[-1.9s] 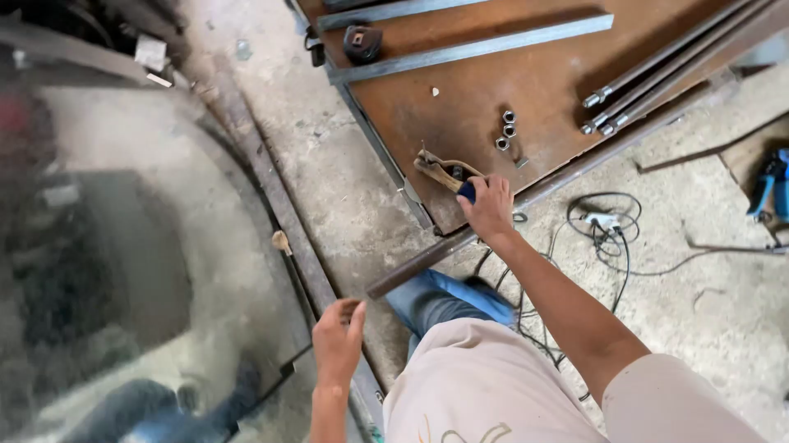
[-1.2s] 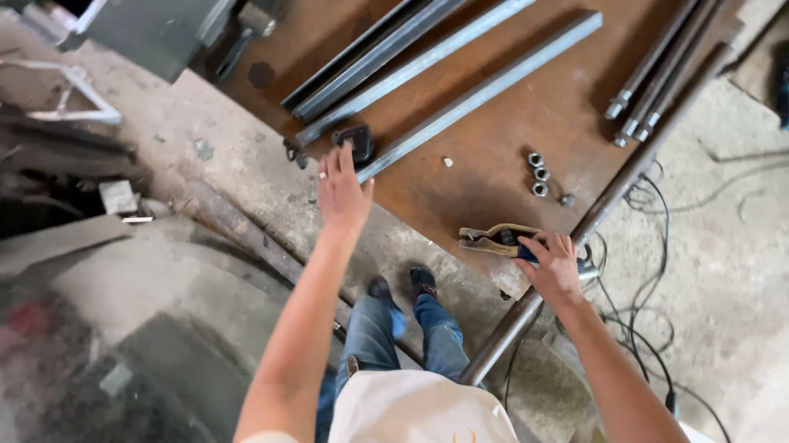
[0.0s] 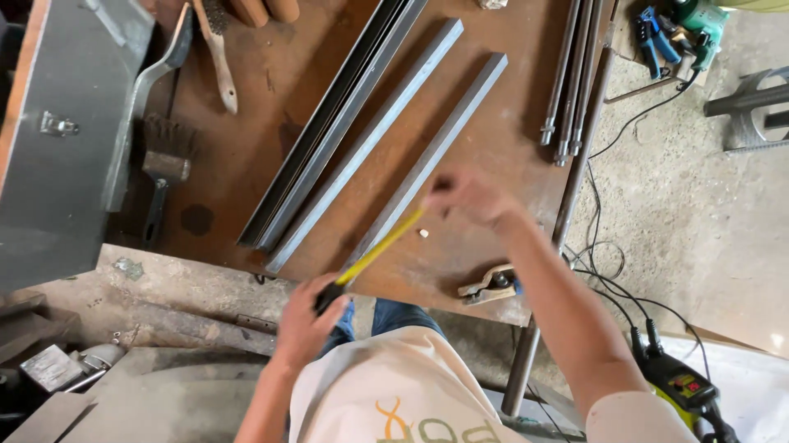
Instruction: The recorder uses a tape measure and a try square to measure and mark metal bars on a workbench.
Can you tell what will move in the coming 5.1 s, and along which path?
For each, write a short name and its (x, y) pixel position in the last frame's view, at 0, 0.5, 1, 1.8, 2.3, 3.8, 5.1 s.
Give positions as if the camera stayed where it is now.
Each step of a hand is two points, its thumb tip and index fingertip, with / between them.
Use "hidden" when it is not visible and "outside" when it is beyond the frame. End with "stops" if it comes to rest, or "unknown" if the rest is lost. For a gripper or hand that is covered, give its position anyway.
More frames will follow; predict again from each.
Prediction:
black tape measure with yellow blade: (328, 297) (322, 282) (287, 252) (268, 272) (271, 274) (319, 290) (334, 307)
small white chalk piece: (423, 233) (423, 233) (423, 233) (423, 233) (423, 233) (423, 233) (431, 213)
left hand: (345, 301)/(336, 277) (331, 286)/(327, 280) (302, 257)/(292, 250) (297, 264)/(285, 253) (301, 263)/(288, 253) (338, 293)/(334, 286) (354, 302)/(351, 294)
right hand: (426, 204)/(427, 200) (448, 112)/(448, 127) (415, 92)/(418, 106) (416, 75)/(429, 83) (416, 80)/(428, 87) (466, 117)/(468, 127) (449, 215)/(448, 206)

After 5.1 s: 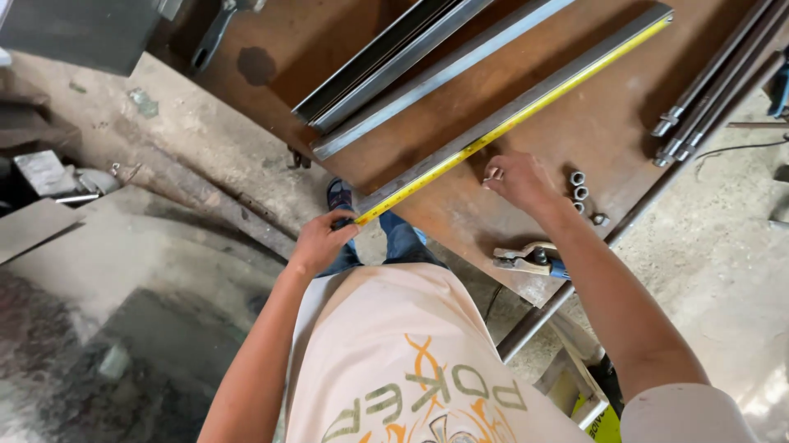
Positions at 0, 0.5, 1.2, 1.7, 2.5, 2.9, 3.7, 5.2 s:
small white chalk piece: (494, 174) (504, 151) (518, 118) (513, 120) (508, 108) (509, 109) (509, 118) (505, 118)
right hand: (484, 186)/(487, 176) (523, 133)/(527, 132) (512, 121)/(514, 119) (512, 124)/(508, 119) (510, 109)/(508, 104) (511, 110)/(510, 106) (508, 122)/(506, 117) (507, 124)/(504, 119)

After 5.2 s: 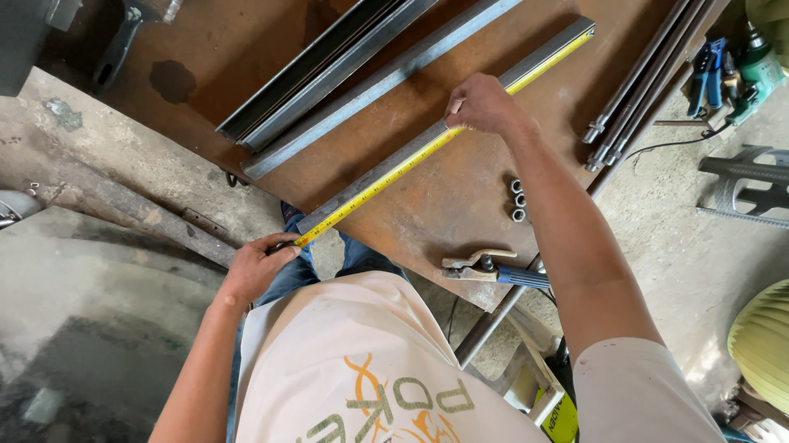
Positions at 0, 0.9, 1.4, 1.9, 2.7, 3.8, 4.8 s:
black tape measure with yellow blade: (282, 246) (245, 182) (229, 89) (188, 58) stops
dark gray square steel tube: (439, 130) (439, 130) (439, 130) (439, 130) (471, 147) (457, 135) (448, 136)
silver try square: hidden hidden hidden hidden (493, 224) (364, 128) (349, 115)
left hand: (298, 251)/(296, 240) (262, 191)/(255, 148) (246, 96)/(207, 54) outside (390, 195)/(373, 173) (360, 166)/(353, 159) (360, 155)/(357, 152)
right hand: (453, 123)/(451, 118) (434, 61)/(442, 57) (227, 34)/(232, 24) (248, 137)/(243, 128) (437, 291)/(429, 277) (359, 191)/(346, 200) (365, 177)/(345, 185)

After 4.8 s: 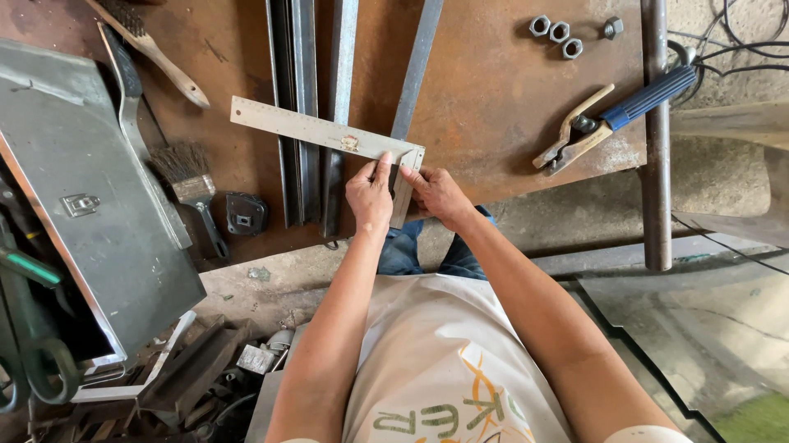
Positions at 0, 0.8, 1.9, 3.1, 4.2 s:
dark gray square steel tube: (418, 68) (416, 70) (427, 52) (423, 55) (416, 57)
small white chalk piece: hidden hidden (437, 155) (419, 152) (395, 140)
left hand: (386, 156)/(387, 156) (388, 155)/(388, 159) (402, 159)/(395, 166) (401, 159)/(397, 171) (399, 159)/(395, 159)
right hand: (404, 167)/(401, 186) (407, 167)/(402, 184) (451, 156)/(441, 148) (427, 160)/(428, 147) (405, 142)/(402, 135)

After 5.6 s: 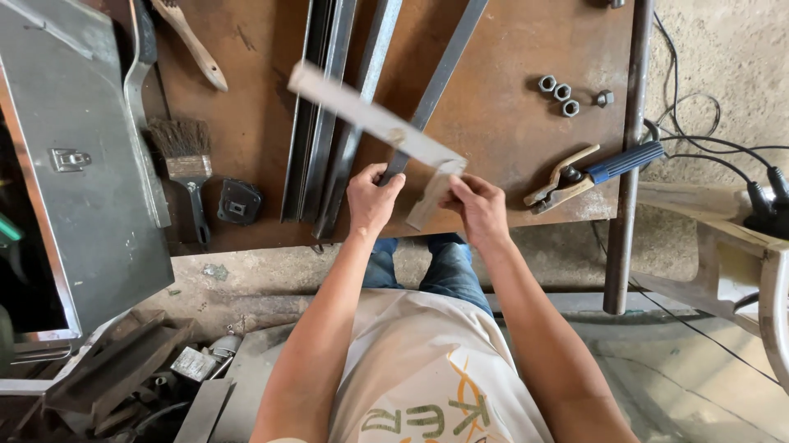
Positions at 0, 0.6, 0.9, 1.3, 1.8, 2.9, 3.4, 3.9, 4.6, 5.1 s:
dark gray square steel tube: (441, 76) (429, 75) (425, 94) (429, 97) (430, 96) (413, 106) (373, 100) (386, 104) stops
blue-gray square steel tube: (371, 71) (371, 71) (371, 71) (373, 63) (381, 68) (396, 84) (405, 84) (408, 98) (412, 108) (406, 108)
silver try square: (397, 135) (487, 99) stops
left hand: (400, 175)/(393, 173) (400, 163)/(394, 158) (416, 147)/(412, 147) (354, 137)/(344, 124) (371, 148)/(349, 125) (396, 144)/(386, 163) (377, 155)/(369, 172) (391, 161)/(378, 165) (398, 170)/(393, 172) (395, 170)/(391, 171)
right hand: (451, 181)/(444, 181) (472, 188)/(477, 185) (413, 186)/(403, 182) (422, 176)/(414, 170) (421, 171)/(413, 168) (419, 177)/(400, 186) (391, 191)/(394, 195) (385, 259)/(385, 256) (386, 268)/(388, 262) (383, 275)/(382, 267)

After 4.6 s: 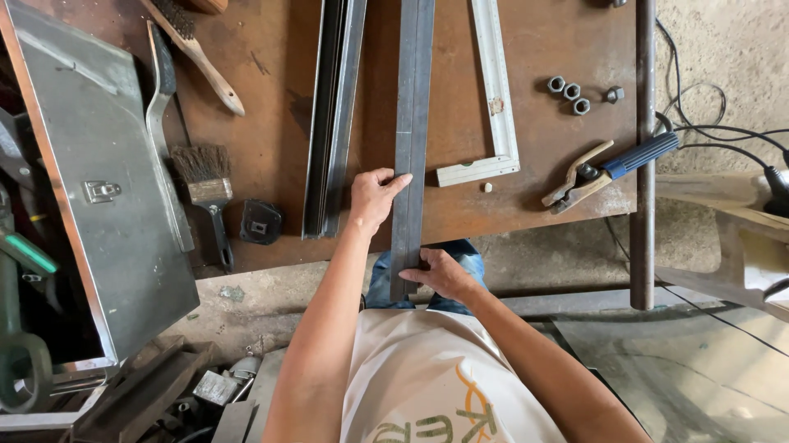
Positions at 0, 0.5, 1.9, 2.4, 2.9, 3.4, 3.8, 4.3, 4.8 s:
dark gray square steel tube: (406, 117) (399, 118) (289, 169) stops
blue-gray square steel tube: (422, 117) (416, 117) (304, 169) stops
metal locking clamp pliers: hidden hidden outside outside outside outside (10, 342) (82, 318) (65, 341)
left hand: (410, 177)/(405, 179) (408, 177)/(403, 178) outside outside outside outside outside outside outside
right hand: (403, 274)/(404, 268) (400, 281)/(399, 273) (456, 215)/(461, 212) (372, 249)/(377, 244) (338, 243)/(347, 236) outside (161, 304)/(140, 271) (178, 334)/(180, 291) (233, 321)/(249, 302)

